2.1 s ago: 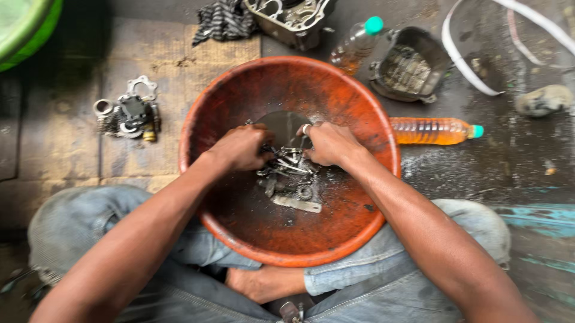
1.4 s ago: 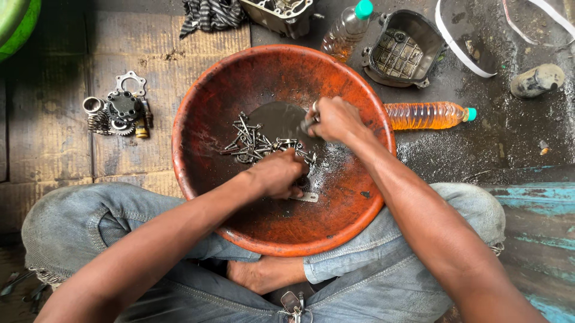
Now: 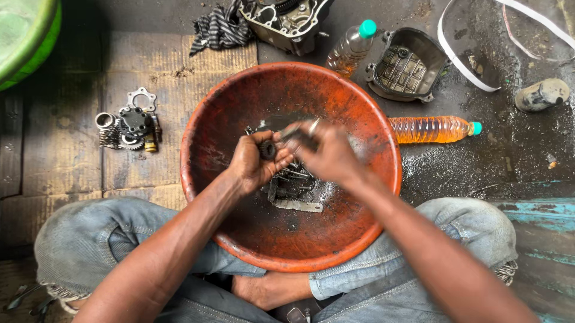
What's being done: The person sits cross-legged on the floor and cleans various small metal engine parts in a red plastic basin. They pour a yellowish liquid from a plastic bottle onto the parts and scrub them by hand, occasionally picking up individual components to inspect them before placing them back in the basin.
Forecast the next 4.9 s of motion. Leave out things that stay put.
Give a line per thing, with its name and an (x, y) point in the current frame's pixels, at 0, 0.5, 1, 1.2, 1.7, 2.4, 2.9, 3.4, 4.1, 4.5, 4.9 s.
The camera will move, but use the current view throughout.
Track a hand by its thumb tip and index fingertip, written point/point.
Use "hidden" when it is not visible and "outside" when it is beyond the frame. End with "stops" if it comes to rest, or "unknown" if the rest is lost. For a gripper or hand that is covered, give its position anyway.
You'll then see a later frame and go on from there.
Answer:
small grey scrubbing pad: (297, 136) (282, 143) (292, 129) (296, 124) (294, 130) (278, 141) (283, 139) (300, 129) (288, 145) (279, 156) (287, 144)
left hand: (269, 134)/(282, 137) (282, 135)/(302, 123) (281, 141)/(296, 126) (277, 132)/(288, 118) (260, 128)/(265, 138) (273, 125)/(296, 122) (276, 123)/(291, 115) (272, 129)/(275, 125) (267, 139)/(268, 140) (271, 136)/(267, 128) (267, 138)/(269, 134)
right hand: (293, 146)/(289, 139) (276, 151)/(272, 146) (275, 157)/(274, 146) (295, 129)/(294, 120) (308, 133)/(303, 132) (271, 150)/(269, 141) (279, 147)/(281, 141) (310, 129)/(314, 128) (268, 159)/(273, 140) (277, 151)/(270, 156) (286, 159)/(267, 148)

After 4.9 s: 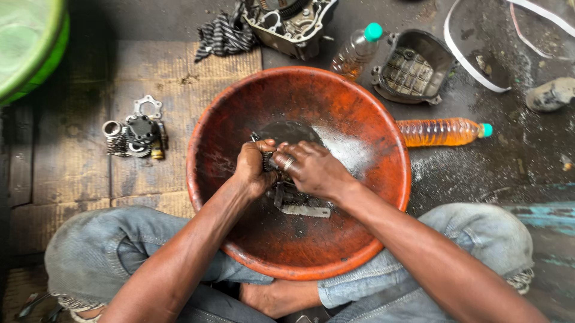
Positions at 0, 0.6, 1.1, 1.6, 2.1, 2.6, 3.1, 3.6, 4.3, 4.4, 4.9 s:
small grey scrubbing pad: (291, 152) (300, 136) (297, 136) (294, 136) (291, 135) (293, 148) (287, 156) (290, 152) (287, 159) (301, 152) (330, 154)
left hand: (271, 147)/(273, 142) (267, 150)/(271, 153) (265, 157)/(273, 157) (269, 154)/(273, 154) (266, 153)/(273, 153) (277, 148)/(287, 151) (279, 144)/(290, 150) (274, 140)/(285, 148) (277, 148)/(281, 153) (272, 145)/(274, 149) (265, 140)/(268, 141)
right hand: (291, 168)/(271, 157) (322, 139)/(312, 135) (281, 179)/(267, 159) (300, 167)/(287, 159) (310, 143)/(305, 138) (304, 154)/(286, 143) (315, 156)/(294, 149) (306, 155)/(290, 146) (312, 163)/(303, 157) (323, 155)/(320, 162) (344, 157)/(342, 155)

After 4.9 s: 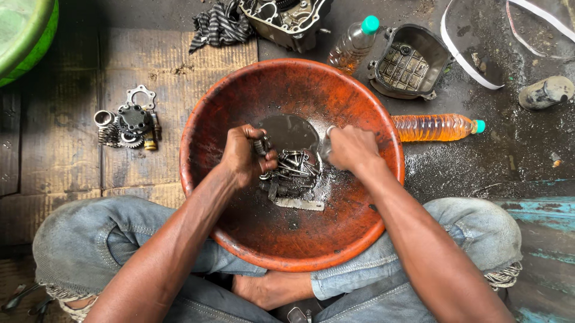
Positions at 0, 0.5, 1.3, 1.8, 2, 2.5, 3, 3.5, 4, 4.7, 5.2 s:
small dark metal gear: (261, 145) (250, 137) (258, 137) (265, 132) (269, 134) (276, 140) (280, 145) (276, 137) (279, 140) (280, 144) (260, 139)
flat metal blade: (299, 204) (288, 205) (301, 125) (284, 133) (286, 136) (286, 142) (288, 140) (290, 139) hidden hidden (284, 139)
left hand: (260, 132)/(263, 133) (249, 112)/(258, 121) (255, 118)/(265, 125) (258, 123)/(270, 121) (262, 127)/(275, 124) (271, 131)/(281, 131) (276, 137)/(286, 135) (271, 131)/(284, 128) (273, 132)/(284, 129) (276, 133)/(284, 135) (257, 124)/(266, 127)
right hand: (339, 151)/(337, 148) (308, 206)/(312, 200) (314, 136)/(308, 126) (306, 137)/(297, 132) (309, 144)/(301, 136) (299, 147)/(297, 141) (297, 152)/(296, 152) (303, 146)/(301, 140) (301, 147)/(306, 151) (292, 151)/(292, 148) (302, 147)/(304, 147)

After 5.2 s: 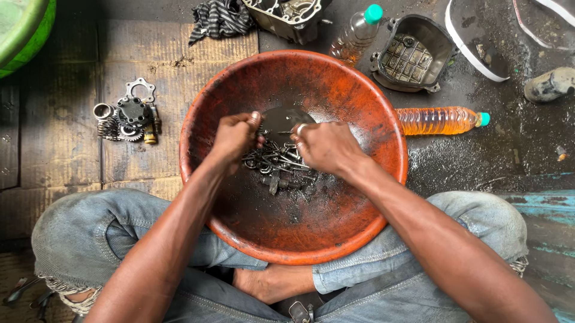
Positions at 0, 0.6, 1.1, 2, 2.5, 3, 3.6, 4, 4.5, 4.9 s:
small dark metal gear: (261, 133) (268, 125) (272, 128) (271, 133) (280, 142) (278, 137) (261, 123) (269, 128) (264, 132) (259, 132)
small grey scrubbing pad: (313, 143) (313, 143) (313, 143) hidden hidden hidden hidden (315, 139) (304, 122) (290, 126)
flat metal blade: (285, 133) (314, 131) (306, 123) (283, 133) (286, 136) (289, 139) (301, 162) (309, 177) stops
left hand: (257, 118)/(266, 121) (259, 115)/(277, 114) (266, 122)/(280, 115) (265, 120)/(277, 128) (277, 129)/(282, 132) (272, 128)/(279, 132) (251, 123)/(265, 113) (261, 123)/(272, 117) (257, 117)/(267, 120) (250, 115)/(266, 121)
right hand: (303, 141)/(305, 141) (303, 135)/(313, 137) (324, 154)/(317, 148) (302, 142)/(290, 127) (308, 147)/(304, 148) (311, 147)/(298, 141) (318, 145)/(310, 144) (327, 146)/(328, 141) (301, 132)/(302, 121) (309, 137)/(296, 128)

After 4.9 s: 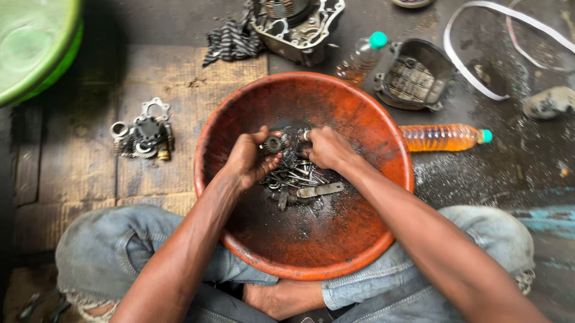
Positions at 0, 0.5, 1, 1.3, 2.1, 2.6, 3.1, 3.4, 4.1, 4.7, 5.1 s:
small dark metal gear: (273, 144) (272, 152) (273, 152) (276, 152) (280, 151) (284, 150) (293, 154) (292, 153) (293, 144) (296, 147) (301, 149)
small grey scrubbing pad: (304, 139) (320, 139) (314, 128) (305, 139) (312, 144) (303, 146) (305, 153) (316, 149) (314, 132) (319, 121) (312, 123)
left hand: (264, 128)/(280, 134) (256, 125)/(274, 140) (264, 132)/(282, 141) (272, 139)/(289, 143) (280, 134)/(288, 144) (279, 138)/(290, 139) (288, 138)/(296, 145) (287, 142)/(295, 140) (283, 142)/(293, 131) (283, 139)/(296, 137) (289, 143)/(302, 140)
right hand: (321, 150)/(308, 141) (313, 145)/(319, 142) (321, 136)/(319, 133) (317, 153)/(307, 139) (335, 148)/(323, 141) (314, 153)/(308, 145) (306, 163)/(301, 147) (311, 157)/(305, 150) (325, 139)/(321, 137) (311, 135)/(305, 121) (304, 140)/(300, 127)

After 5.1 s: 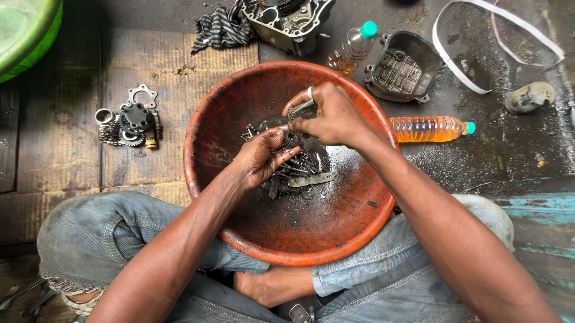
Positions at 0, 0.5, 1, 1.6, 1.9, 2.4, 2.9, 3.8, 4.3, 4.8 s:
small dark metal gear: (291, 138) (295, 139) (277, 136) (269, 133) (269, 130) (275, 130) (277, 129) (279, 127) (280, 127) (273, 124)
small grey scrubbing pad: (302, 110) (298, 106) (313, 118) (309, 147) hidden hidden hidden hidden hidden hidden
flat metal blade: (310, 179) (310, 179) (310, 179) (310, 160) (311, 149) (292, 132) (293, 133) (295, 132) (298, 134) (301, 125)
left hand: (280, 132)/(292, 129) (284, 133)/(292, 129) (273, 124)/(281, 126) (263, 121)/(276, 123) (261, 121)/(278, 120) (271, 124)/(283, 118) (272, 126)/(284, 119) (271, 125)/(282, 115) (272, 124)/(284, 116) (269, 122)/(278, 113)
right hand: (295, 127)/(291, 114) (292, 123)/(287, 113) (306, 128)/(301, 113) (327, 182)/(323, 181) (322, 150)/(311, 141) (299, 139)/(295, 130) (300, 141)/(295, 132) (299, 138)/(294, 127) (300, 138)/(294, 128) (310, 134)/(304, 125)

